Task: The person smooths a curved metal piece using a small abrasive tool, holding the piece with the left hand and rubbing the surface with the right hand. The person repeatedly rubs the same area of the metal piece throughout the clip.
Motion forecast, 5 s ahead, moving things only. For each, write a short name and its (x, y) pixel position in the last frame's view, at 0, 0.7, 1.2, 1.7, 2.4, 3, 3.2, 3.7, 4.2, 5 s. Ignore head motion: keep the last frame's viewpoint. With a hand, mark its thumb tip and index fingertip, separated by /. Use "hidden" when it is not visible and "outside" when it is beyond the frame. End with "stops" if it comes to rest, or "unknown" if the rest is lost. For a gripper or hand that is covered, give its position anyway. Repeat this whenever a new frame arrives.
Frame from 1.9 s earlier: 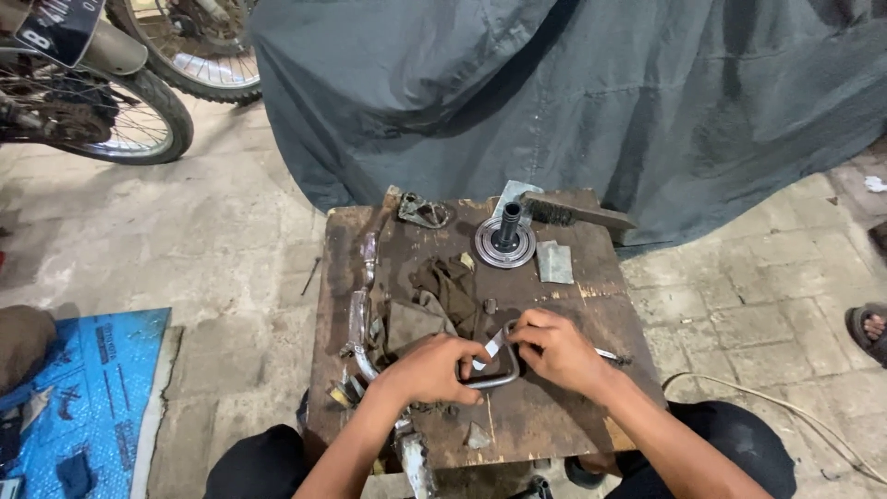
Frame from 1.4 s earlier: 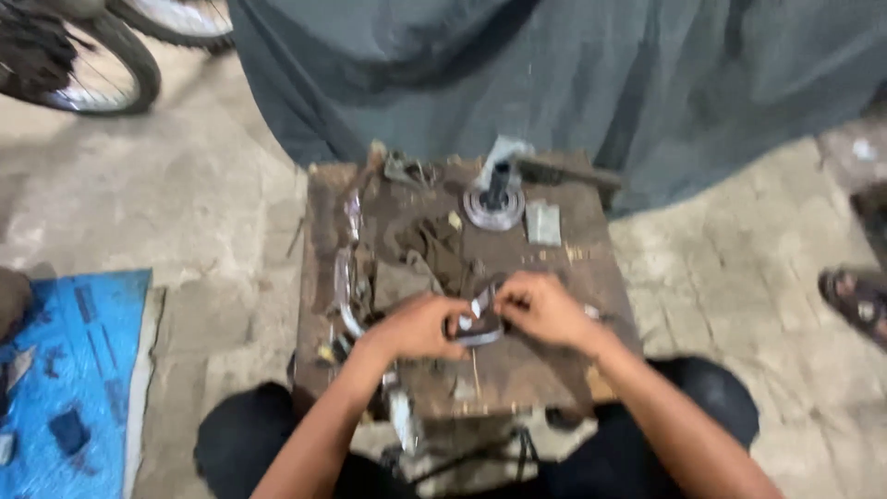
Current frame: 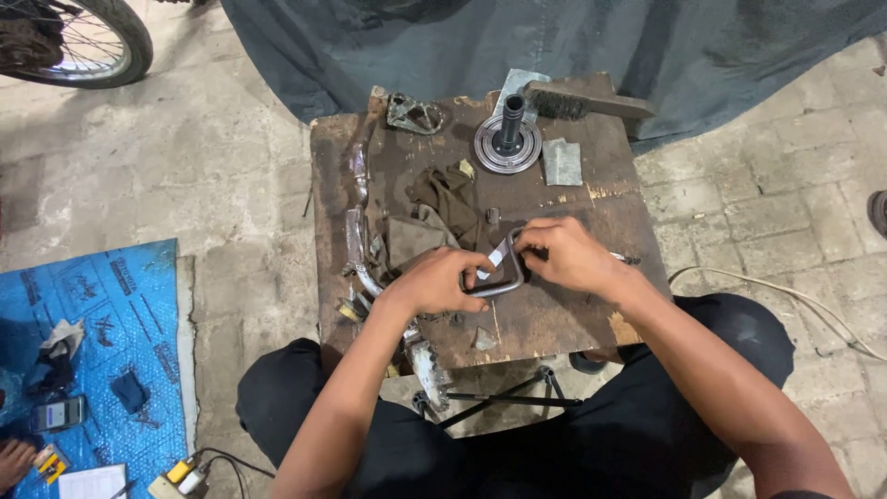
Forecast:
small piece of sandpaper: (518, 251) (518, 255) (517, 253) (515, 252) (518, 254) (519, 257) (517, 255) (518, 253) (519, 257) (520, 276)
right hand: (526, 256)/(518, 253) (525, 262)/(520, 259) (524, 259)/(519, 255) (519, 260)/(516, 256) (524, 259)/(521, 255) (522, 263)/(519, 259) (522, 261)/(519, 258) (523, 258)/(520, 254) (523, 266)/(520, 263) (526, 283)/(519, 281)

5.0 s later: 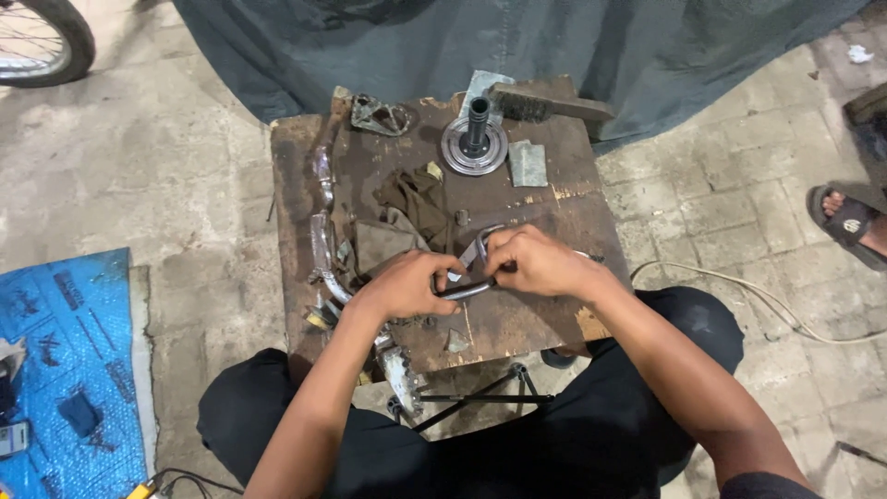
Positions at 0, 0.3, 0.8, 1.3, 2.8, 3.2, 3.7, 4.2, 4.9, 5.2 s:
right hand: (497, 279)/(490, 277) (497, 279)/(488, 278) (498, 276)/(494, 276) (497, 268)/(491, 268) (493, 297)/(501, 293) (500, 281)/(508, 281) (497, 290)/(503, 289) (494, 295)/(500, 291) (496, 291)/(503, 287) (496, 287)/(504, 282)

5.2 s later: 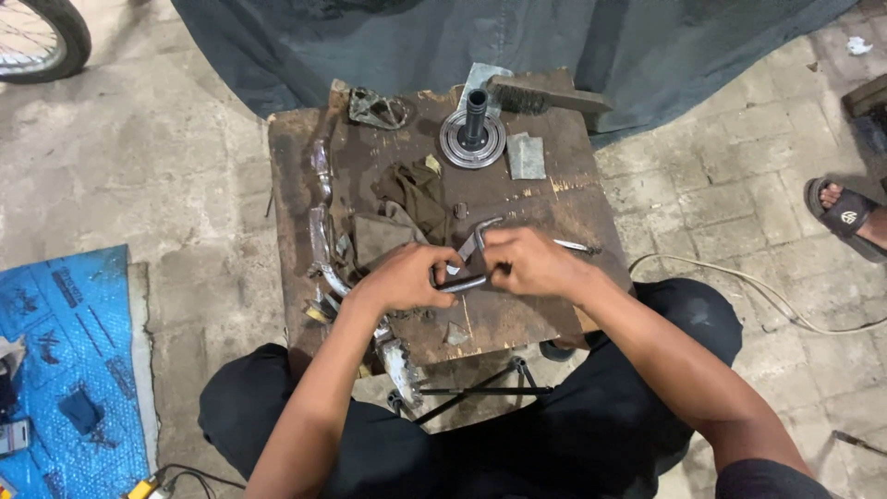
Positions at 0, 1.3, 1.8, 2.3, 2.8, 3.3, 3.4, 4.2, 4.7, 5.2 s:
small piece of sandpaper: (489, 276) (488, 280) (488, 275) (489, 276) (490, 279) (491, 270) (490, 274) (488, 253) (487, 252) (491, 264)
right hand: (493, 282)/(501, 276) (492, 287)/(500, 280) (494, 279)/(500, 273) (493, 283)/(498, 278) (495, 283)/(500, 280) (496, 272)/(502, 269) (495, 280)/(499, 275) (495, 258)/(486, 258) (495, 256)/(489, 256) (496, 270)/(490, 270)

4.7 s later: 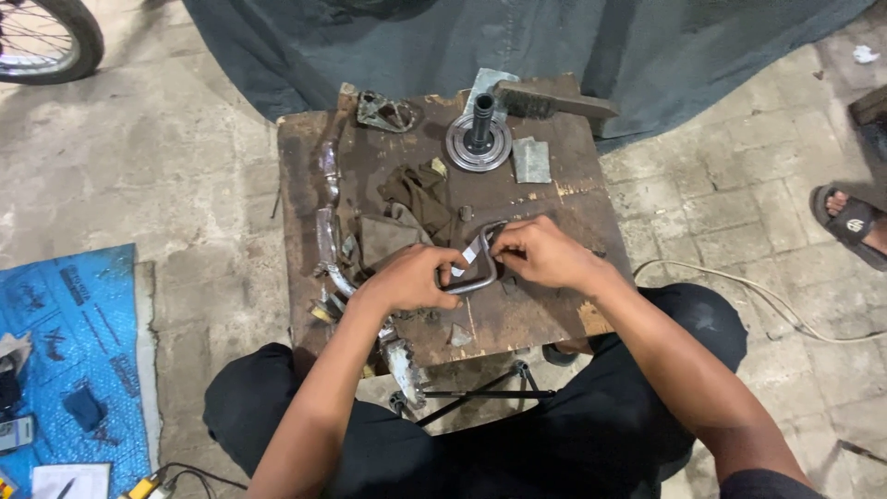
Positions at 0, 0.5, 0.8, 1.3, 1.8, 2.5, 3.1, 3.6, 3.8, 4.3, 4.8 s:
small piece of sandpaper: (493, 254) (497, 266) (495, 265) (494, 261) (486, 239) (485, 235) (484, 232) (483, 243) (487, 230) (484, 242) (491, 246)
right hand: (501, 258)/(495, 258) (502, 272)/(496, 272) (501, 272)/(497, 272) (500, 272)/(494, 273) (494, 247)/(489, 245) (492, 236)/(487, 238) (490, 233)/(486, 233) (489, 248)/(485, 246) (493, 231)/(488, 233) (493, 245)/(484, 245) (497, 257)/(491, 259)

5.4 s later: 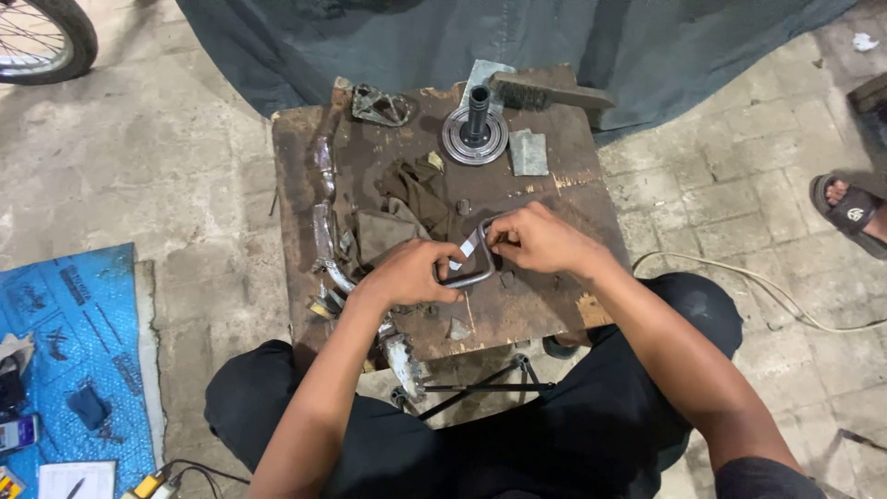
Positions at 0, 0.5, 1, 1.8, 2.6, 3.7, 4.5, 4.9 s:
small piece of sandpaper: (489, 243) (494, 257) (489, 251) (488, 258) (485, 239) (503, 219) stops
right hand: (494, 251)/(489, 253) (495, 263)/(492, 265) (497, 264)/(492, 264) (495, 266)/(491, 265) (493, 248)/(486, 242) (506, 225)/(508, 214) stops

